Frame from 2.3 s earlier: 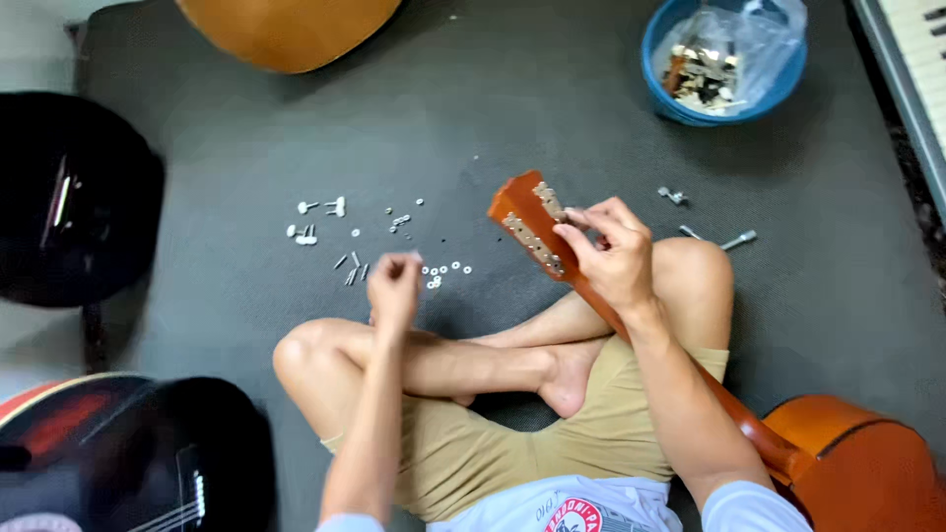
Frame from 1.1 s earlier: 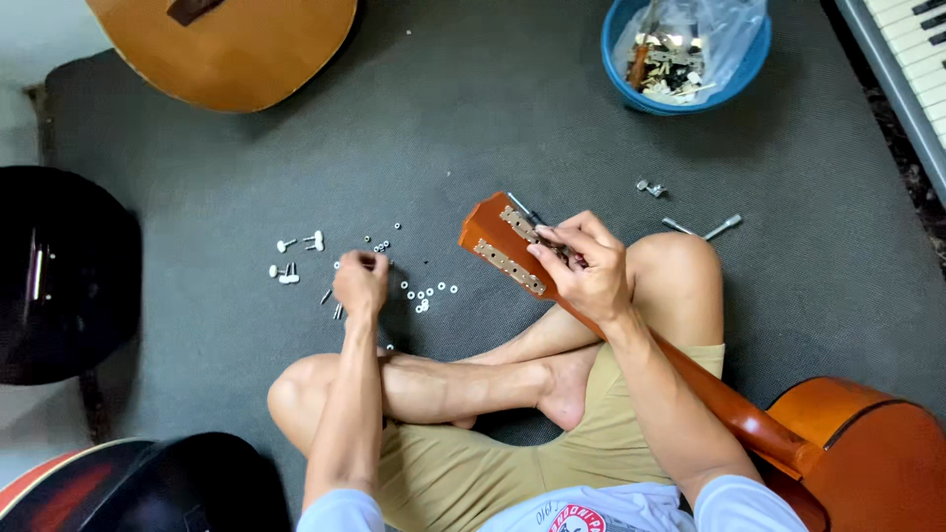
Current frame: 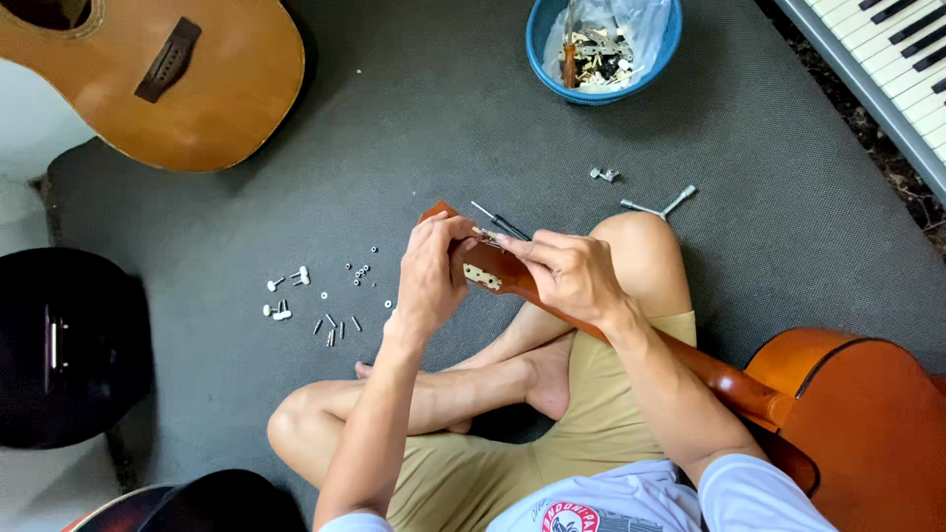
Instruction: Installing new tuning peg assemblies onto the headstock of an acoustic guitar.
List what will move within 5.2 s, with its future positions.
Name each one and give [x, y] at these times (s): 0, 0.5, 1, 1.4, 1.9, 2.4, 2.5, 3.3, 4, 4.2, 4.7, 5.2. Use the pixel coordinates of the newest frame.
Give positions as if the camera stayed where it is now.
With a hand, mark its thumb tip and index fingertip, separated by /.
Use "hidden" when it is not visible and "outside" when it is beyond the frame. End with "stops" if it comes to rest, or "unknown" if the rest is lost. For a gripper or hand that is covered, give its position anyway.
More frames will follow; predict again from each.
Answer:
orange-brown acoustic guitar: [707, 371] [707, 372] [706, 372] [626, 338] [617, 337] [720, 382] [717, 379] [714, 375] [624, 330] [610, 311] [597, 277] [607, 278]
red-handled screwdriver: hidden hidden hidden [502, 245] [501, 250] [505, 249] [506, 239] [500, 233] [543, 204] [543, 205] [548, 197] hidden
left hand: [473, 237]/[465, 240] [474, 238]/[468, 240] [473, 238]/[472, 235] [478, 234]/[469, 233] [478, 236]/[465, 227] [478, 235]/[466, 232] [479, 237]/[469, 237] [453, 238]/[406, 230] [476, 223]/[458, 215] [477, 220]/[458, 211] [483, 218]/[460, 208] [476, 214]/[470, 208]
right hand: [524, 251]/[502, 244] [522, 257]/[497, 248] [521, 254]/[495, 248] [514, 249]/[489, 239] [511, 258]/[479, 241] [510, 256]/[487, 236] [521, 245]/[495, 220] [510, 241]/[482, 217] [546, 211]/[521, 184] [550, 211]/[526, 183] [554, 204]/[533, 180] [508, 196]/[474, 192]

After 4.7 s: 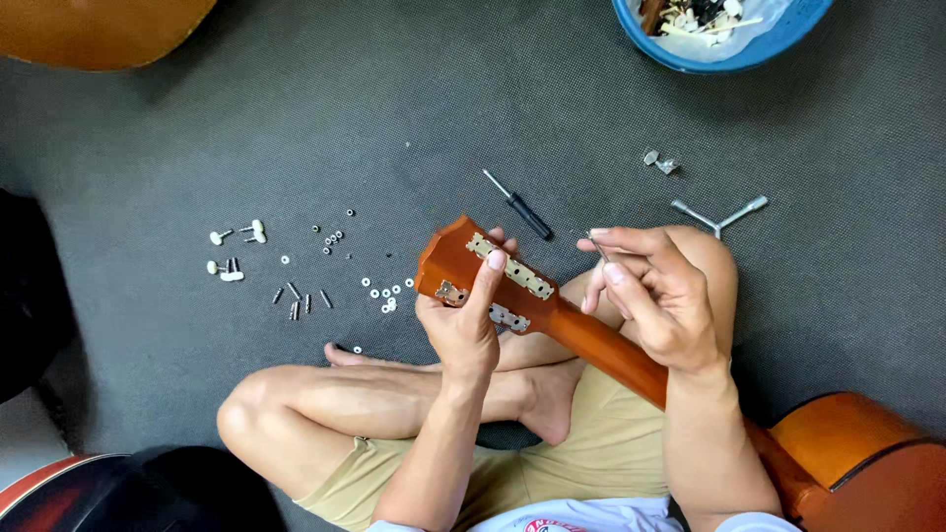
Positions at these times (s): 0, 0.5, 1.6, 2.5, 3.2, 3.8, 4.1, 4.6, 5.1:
orange-brown acoustic guitar: [650, 381] [685, 408] [709, 416] [699, 399] [696, 395] [687, 398] [678, 411] stops
red-handled screwdriver: [608, 262] hidden hidden [481, 291] [495, 303] [513, 305] stops
tiny screw: [590, 233] hidden hidden [453, 292] [447, 303] stops
left hand: [506, 257]/[473, 230] [499, 258]/[489, 239] [504, 263]/[485, 247] [509, 261]/[485, 243] [510, 257]/[489, 243] [507, 280]/[489, 254] [464, 275]/[446, 220] [472, 267]/[466, 222] [467, 272]/[467, 227]
right hand: [613, 271]/[592, 231] [557, 268]/[508, 256] [532, 282]/[526, 262] [535, 303]/[512, 295] [524, 299]/[503, 311] [543, 307]/[518, 297] [556, 324]/[535, 309] [531, 326]/[531, 312] [533, 334]/[539, 303]

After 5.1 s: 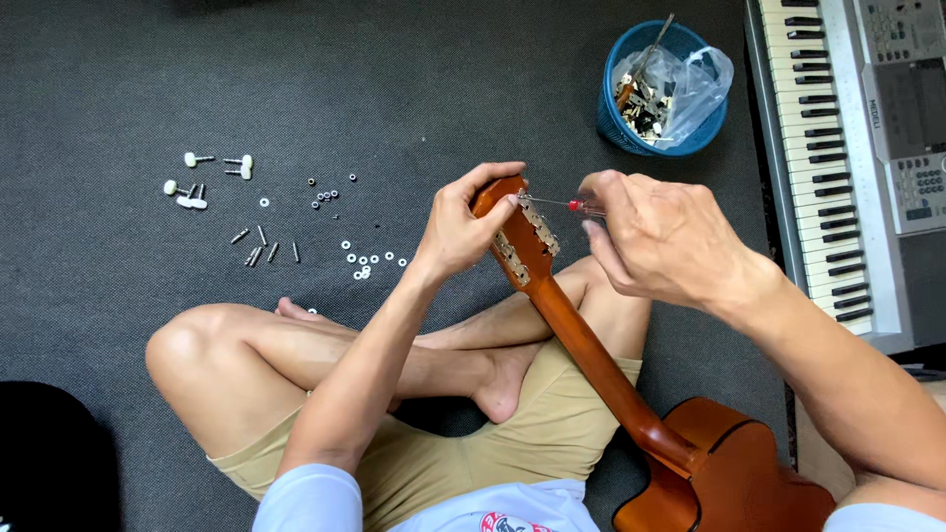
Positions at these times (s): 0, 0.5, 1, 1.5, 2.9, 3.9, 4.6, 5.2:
red-handled screwdriver: [573, 205] [578, 206] [574, 205] [661, 239] [514, 336] [509, 350] hidden hidden
tiny screw: hidden hidden hidden hidden [425, 303] [442, 306] [495, 317] [535, 285]
left hand: [515, 200]/[526, 165] [513, 201]/[522, 164] [507, 198]/[515, 163] [388, 192]/[390, 194] [404, 295]/[415, 293] [434, 306]/[440, 303] [484, 315]/[488, 323] [535, 287]/[471, 238]
right hand: [586, 225]/[596, 202] [585, 225]/[596, 198] [585, 215]/[607, 208] [675, 240]/[671, 211] [516, 347]/[504, 325] [514, 366]/[504, 349] [538, 353]/[509, 316] [602, 307]/[571, 271]

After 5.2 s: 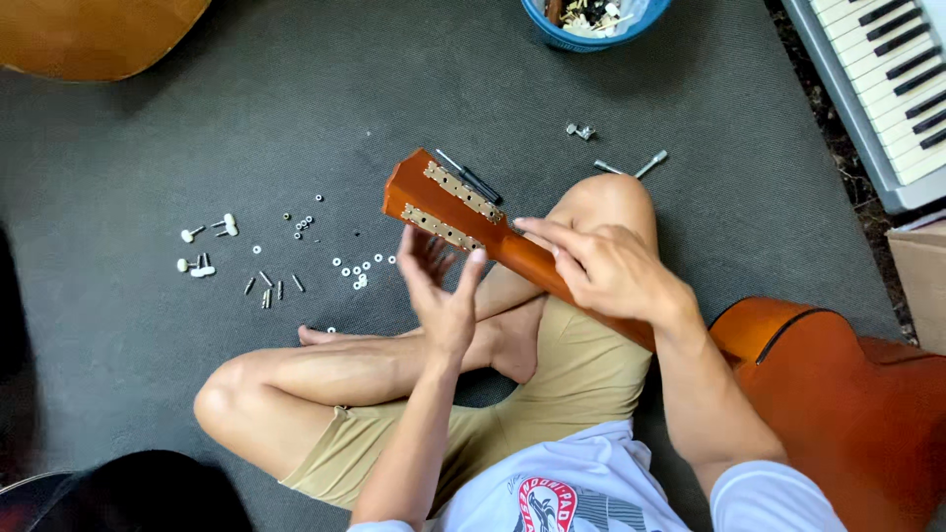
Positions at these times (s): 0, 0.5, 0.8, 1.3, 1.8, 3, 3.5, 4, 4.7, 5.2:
orange-brown acoustic guitar: [636, 325] [641, 324] [638, 325] [637, 323] [659, 329] [653, 332] stops
tiny screw: [478, 253] [508, 216] [505, 214] [503, 215] [500, 211] [491, 218] stops
left hand: [484, 253]/[409, 226] [496, 224]/[472, 212] [499, 224]/[478, 212] [502, 224]/[479, 214] [500, 224]/[480, 217] [508, 221]/[492, 201] [507, 223]/[489, 203] [504, 225]/[487, 205] stops
right hand: [557, 251]/[516, 223] [556, 242]/[511, 215] [554, 238]/[511, 216] [548, 238]/[506, 218] [542, 231]/[513, 224] [532, 226]/[524, 226] [552, 234]/[541, 208] [547, 234]/[559, 209] [553, 234]/[561, 227] [558, 230]/[559, 207]

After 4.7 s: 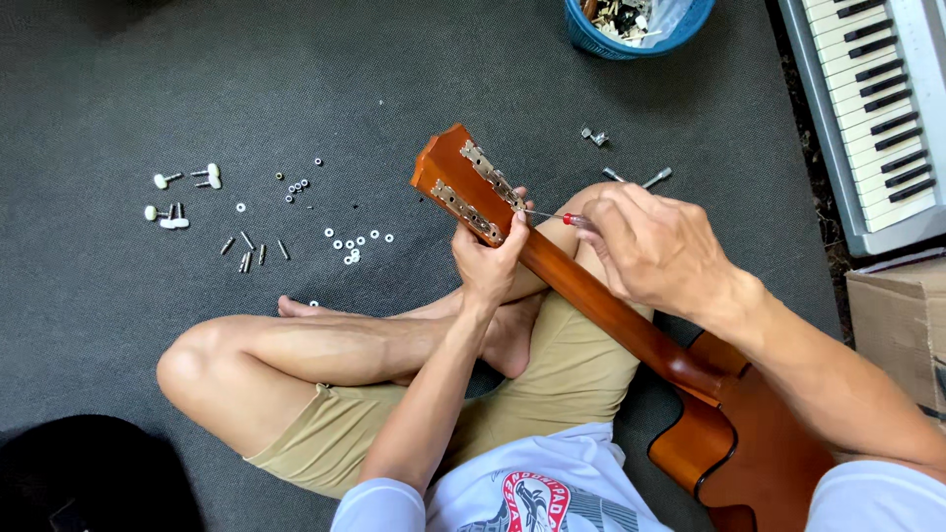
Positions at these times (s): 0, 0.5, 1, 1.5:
right hand: [587, 230]/[595, 223] [590, 226]/[594, 203] [584, 223]/[595, 210] [583, 227]/[591, 203]

